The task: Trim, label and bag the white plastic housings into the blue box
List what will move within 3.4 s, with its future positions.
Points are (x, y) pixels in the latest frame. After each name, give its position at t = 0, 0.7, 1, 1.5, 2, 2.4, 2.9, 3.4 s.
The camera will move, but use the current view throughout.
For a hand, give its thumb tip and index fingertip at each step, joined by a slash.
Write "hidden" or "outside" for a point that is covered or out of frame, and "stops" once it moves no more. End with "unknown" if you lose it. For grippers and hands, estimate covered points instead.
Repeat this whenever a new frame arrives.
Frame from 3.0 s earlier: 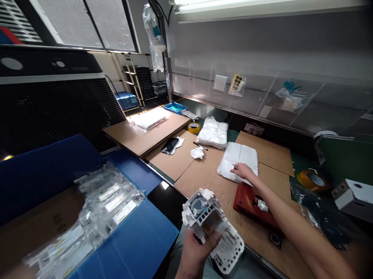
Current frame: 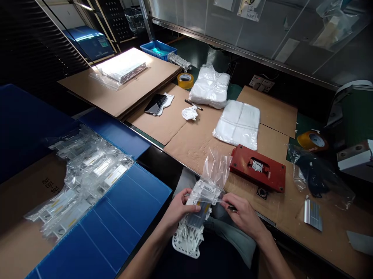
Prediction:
white plastic housing: (196, 217) (200, 217) (200, 218) (221, 211) (213, 215) (196, 220) (193, 207) (192, 207)
clear plastic bag: (213, 175) (217, 190) (211, 206) (211, 207) (212, 210) (198, 218) (201, 221) (185, 203)
slim trimming knife: (231, 208) (233, 216) (234, 219) (235, 225) (229, 225) (217, 242) (263, 249) (220, 220)
left hand: (203, 207)/(196, 197) (197, 201)/(198, 207) (195, 207)/(197, 210) (203, 207)/(199, 216) (212, 226)/(209, 220) (194, 199)/(197, 204) (181, 190)/(197, 193) (189, 206)/(193, 186)
right hand: (224, 203)/(224, 209) (208, 220)/(204, 222) (204, 252)/(205, 240) (228, 212)/(222, 208) (216, 218)/(215, 223) (204, 242)/(203, 245) (241, 237)/(235, 240) (211, 219)/(209, 204)

